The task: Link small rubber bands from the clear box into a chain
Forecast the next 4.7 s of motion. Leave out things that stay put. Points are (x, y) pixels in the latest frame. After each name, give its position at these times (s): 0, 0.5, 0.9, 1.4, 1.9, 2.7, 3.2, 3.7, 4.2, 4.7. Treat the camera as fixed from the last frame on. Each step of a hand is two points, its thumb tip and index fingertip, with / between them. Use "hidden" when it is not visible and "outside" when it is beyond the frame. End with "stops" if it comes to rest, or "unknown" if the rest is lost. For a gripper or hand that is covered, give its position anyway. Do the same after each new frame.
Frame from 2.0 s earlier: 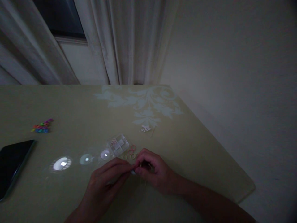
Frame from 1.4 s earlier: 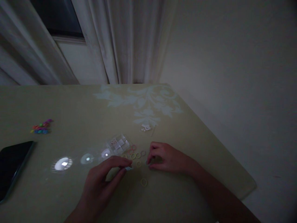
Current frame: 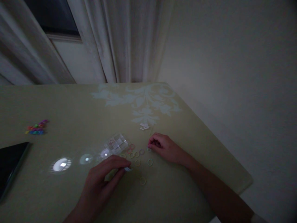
bunch of light blue rubber bands: (127, 169) (130, 171) (133, 170) (132, 169) (131, 169) (104, 151) (102, 154) (137, 184) (132, 180) (88, 148)
light blue rubber band: (150, 162) (150, 162) (150, 162) (150, 162) (150, 162) (150, 162) (150, 162) (139, 181) hidden hidden
left hand: (123, 168)/(129, 166) (125, 168)/(130, 167) (129, 169)/(133, 168) (128, 170)/(132, 169) (125, 170)/(130, 167) (104, 154)/(102, 148) (102, 153)/(103, 149) (131, 181)/(138, 180) (123, 177)/(131, 175) (90, 149)/(86, 143)
right hand: (149, 146)/(149, 147) (145, 149)/(149, 147) (136, 175)/(140, 163) (137, 169)/(141, 163) (142, 154)/(143, 153) (148, 147)/(146, 147) (151, 161)/(151, 160) (141, 180)/(141, 176) (133, 177)/(137, 174) (116, 208)/(112, 181)

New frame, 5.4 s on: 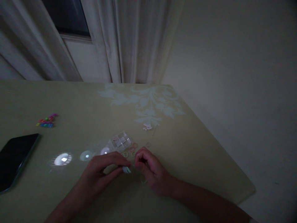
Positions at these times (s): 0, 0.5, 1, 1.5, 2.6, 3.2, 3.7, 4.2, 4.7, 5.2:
left hand: (123, 165)/(130, 164) (124, 165)/(131, 165) (124, 168)/(128, 169) (124, 170)/(126, 170) (127, 164)/(129, 165) (128, 166)/(131, 166) (131, 168)/(133, 167) (130, 166)/(133, 167) (129, 166)/(132, 167) (128, 168)/(134, 166)
right hand: (137, 163)/(137, 168) (135, 162)/(134, 164) (127, 176)/(121, 162) (129, 174)/(130, 165) (138, 173)/(137, 172) (139, 168)/(138, 168) (136, 170)/(136, 171) (136, 172)/(135, 172) (137, 169)/(136, 165) (136, 170)/(137, 169)

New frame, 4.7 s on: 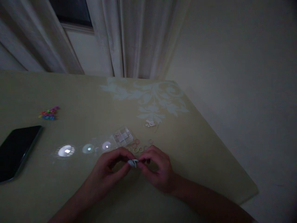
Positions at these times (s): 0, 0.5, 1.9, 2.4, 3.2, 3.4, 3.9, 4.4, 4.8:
bunch of light blue rubber bands: (133, 163) (133, 165) (133, 162) (126, 150) (123, 146) (123, 145) stops
left hand: (132, 162)/(134, 164) (130, 164)/(136, 163) (127, 159)/(134, 157) (123, 148)/(128, 147) (108, 147)/(124, 142) (113, 153)/(126, 147) (122, 162)/(124, 168) (117, 159)/(123, 163) (118, 162)/(127, 160)
right hand: (139, 165)/(138, 162) (138, 167)/(139, 166) (141, 157)/(140, 161) (142, 157)/(140, 154) (140, 159)/(141, 156) (139, 159)/(140, 156) (148, 148)/(148, 147) (147, 184)/(148, 182) (141, 163)/(143, 162)

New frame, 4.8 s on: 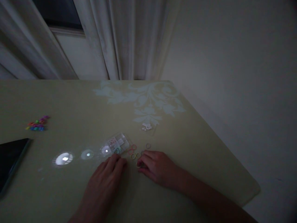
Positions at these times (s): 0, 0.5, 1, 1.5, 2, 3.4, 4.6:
yellow rubber band: hidden hidden (134, 160) (134, 162) (116, 148) (119, 138) (119, 138)
yellow rubber band: (139, 165) (137, 162) (134, 159) (134, 161) (116, 148) hidden hidden
yellow rubber band: (126, 158) (128, 159) (131, 160) (133, 162) (116, 148) hidden hidden
left hand: (115, 170)/(125, 167) (127, 160)/(131, 160) (128, 162)/(130, 167) (135, 164)/(134, 164) (119, 151)/(118, 150) (122, 169)/(124, 173) (121, 161)/(127, 160)
right hand: (139, 170)/(141, 167) (139, 158)/(139, 157) (137, 164)/(137, 163) (136, 168)/(135, 166) (136, 170)/(131, 159) (146, 151)/(146, 150) (134, 157)/(133, 154)

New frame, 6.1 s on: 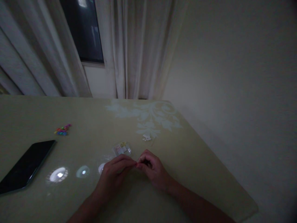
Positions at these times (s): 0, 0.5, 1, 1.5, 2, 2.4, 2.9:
clear compartment box: (122, 149) (122, 149) (129, 154) (133, 163) (132, 164) (162, 130) (162, 130)
clear lid with white label: (148, 138) (148, 138) (148, 143) (134, 164) (133, 164) (162, 128) (162, 128)
bunch of pink rubber bands: (136, 164) (128, 148) hidden hidden hidden hidden hidden
left hand: (131, 163)/(136, 165) (123, 148)/(130, 150) (125, 162)/(122, 144) (126, 171)/(131, 151) (132, 170)/(134, 155) (130, 159)/(130, 149) (130, 149)/(129, 145)
right hand: (136, 164)/(138, 166) (147, 146)/(148, 135) (148, 147)/(149, 140) (138, 168)/(134, 157) (136, 173)/(134, 160) (160, 129)/(161, 123) (109, 154)/(108, 151)

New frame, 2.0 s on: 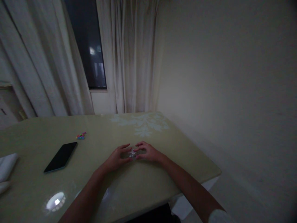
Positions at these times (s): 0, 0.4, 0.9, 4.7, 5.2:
clear compartment box: (132, 155) (154, 131) stops
clear lid with white label: (132, 153) (153, 129) stops
left hand: (132, 158)/(133, 149) (131, 153)/(130, 147) (130, 148)/(129, 145) unknown
right hand: (135, 160)/(133, 152) (152, 130)/(152, 127) (115, 148)/(114, 147) (109, 146)/(114, 145) (108, 141)/(110, 142)

